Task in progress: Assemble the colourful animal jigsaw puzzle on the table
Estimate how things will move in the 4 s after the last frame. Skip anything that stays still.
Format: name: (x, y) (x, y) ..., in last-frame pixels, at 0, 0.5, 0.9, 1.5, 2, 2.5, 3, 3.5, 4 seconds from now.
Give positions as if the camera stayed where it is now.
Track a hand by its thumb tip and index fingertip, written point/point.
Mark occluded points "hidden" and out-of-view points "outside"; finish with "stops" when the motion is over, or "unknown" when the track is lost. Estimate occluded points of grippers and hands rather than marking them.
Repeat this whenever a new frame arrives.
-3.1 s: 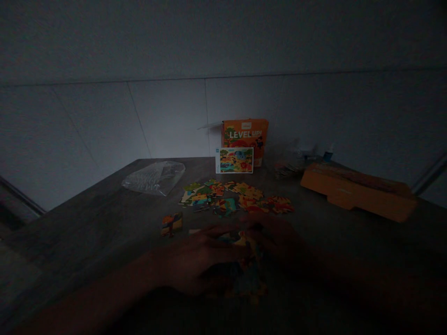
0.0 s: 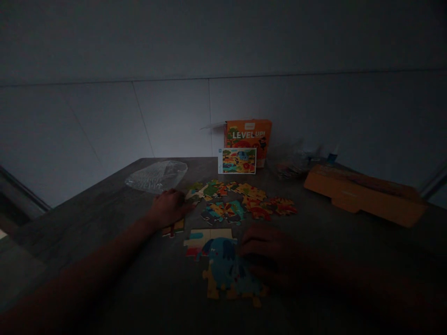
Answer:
left hand: (194, 204)/(187, 200) (190, 203)/(196, 200) (204, 222)/(219, 219) (211, 223)/(214, 213) (208, 219)/(214, 213) stops
right hand: (253, 269)/(243, 261) (252, 266)/(243, 262) (253, 230)/(246, 218) (251, 233)/(243, 221) (253, 228)/(247, 214) (273, 199)/(266, 197) (255, 201)/(253, 191) (254, 186)/(247, 182) (249, 195)/(243, 189)

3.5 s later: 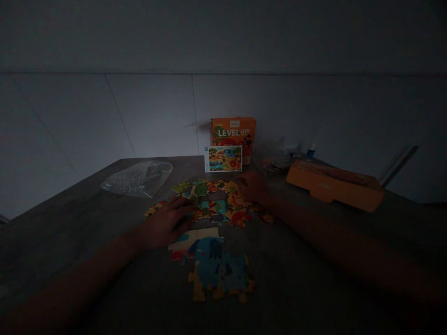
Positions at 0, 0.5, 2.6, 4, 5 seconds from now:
left hand: (193, 220)/(200, 211) (193, 220)/(200, 212) (195, 220)/(201, 213) (180, 205)/(184, 202) (176, 193)/(167, 187)
right hand: (241, 184)/(234, 179) (237, 192)/(231, 187) (212, 180)/(214, 182) (201, 199)/(201, 197) (203, 197)/(199, 194)

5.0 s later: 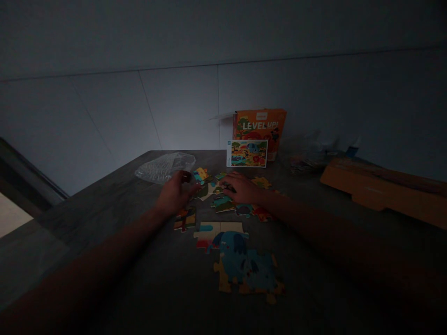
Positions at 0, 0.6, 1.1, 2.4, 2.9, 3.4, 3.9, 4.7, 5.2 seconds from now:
cream puzzle piece with blue and green patches: (208, 191) (208, 191) (208, 191) (223, 176) (248, 231) (259, 230) (255, 234) (258, 236) (280, 211)
left hand: (199, 185)/(191, 178) (188, 188)/(180, 181) (201, 193)/(195, 178) unknown
right hand: (224, 190)/(221, 187) (224, 190)/(221, 185) (224, 191)/(222, 185) (229, 180)/(231, 180) (259, 233)/(254, 225) (263, 243)/(254, 218) (262, 247)/(256, 229) (261, 255)/(251, 215) (268, 219)/(268, 218)

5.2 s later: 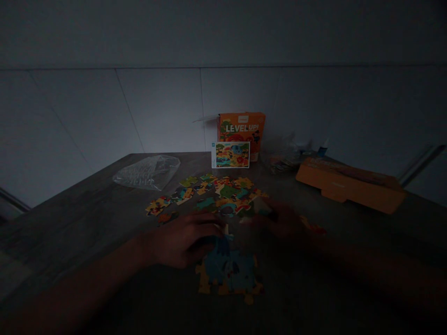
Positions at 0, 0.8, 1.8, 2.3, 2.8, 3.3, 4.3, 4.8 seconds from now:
cream puzzle piece with blue and green patches: (257, 208) (252, 204) (287, 196) (290, 196) stops
red lion puzzle piece: (247, 211) (247, 211) (247, 211) (247, 211) (247, 211) (258, 215) (264, 220) (264, 220)
teal and green puzzle piece: (242, 193) (242, 193) (242, 193) (242, 193) (242, 193) (242, 193) (260, 186) (265, 188)
left hand: (211, 248)/(228, 245) (210, 248)/(228, 245) (208, 246)/(228, 244) (209, 245)/(228, 243) (209, 246)/(227, 245) (210, 247)/(230, 244) (209, 247)/(229, 242) (210, 232)/(222, 223)
right hand: (248, 217)/(249, 216) (254, 213)/(254, 219) (280, 189)/(288, 192) (260, 203)/(256, 194) (260, 213)/(247, 201) (257, 205)/(256, 205) (265, 183)/(257, 180) (273, 181)/(265, 168)

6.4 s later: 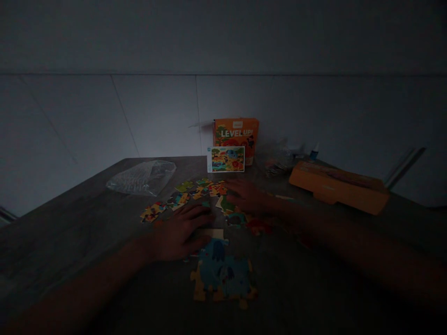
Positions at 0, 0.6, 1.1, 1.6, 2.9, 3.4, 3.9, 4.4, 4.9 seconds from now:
blue, green and cream puzzle piece: (201, 209) (201, 209) (201, 209) (201, 209) (221, 216) (216, 210) (214, 199) (240, 240) (237, 237)
left hand: (208, 240)/(217, 221) (204, 238)/(214, 222) (193, 216)/(201, 215) (175, 203)/(173, 200) (209, 223)/(211, 227) (206, 222)/(212, 221) (203, 217)/(213, 206) (223, 289)/(235, 256) (222, 279)/(226, 233)
right hand: (226, 200)/(220, 190) (228, 197)/(226, 197) unknown

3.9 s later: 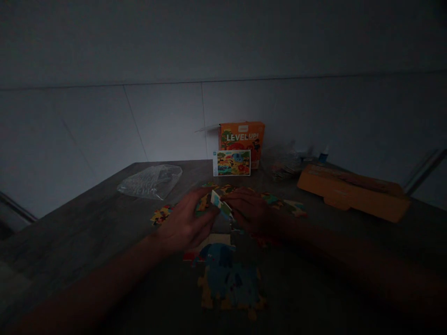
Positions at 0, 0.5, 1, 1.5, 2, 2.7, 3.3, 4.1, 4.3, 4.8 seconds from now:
blue, green and cream puzzle piece: (221, 204) (247, 245) (243, 242) (244, 243) (243, 242) (243, 247) (242, 252) stops
left hand: (210, 221)/(220, 210) (231, 297)/(242, 263) (230, 286)/(233, 239) (226, 288)/(237, 233) (223, 286)/(235, 233) (223, 284)/(234, 239) (224, 287)/(234, 241) (226, 287)/(225, 256) (226, 287)/(226, 255) (226, 287)/(236, 266)
right hand: (234, 211)/(222, 208) (245, 252)/(231, 232) (242, 244)/(231, 225) (248, 245)/(232, 225) (243, 241)/(235, 226) (243, 249)/(232, 236) (247, 241)/(235, 236) (244, 251)/(236, 246) (243, 256)/(235, 250) (243, 265)/(233, 255)

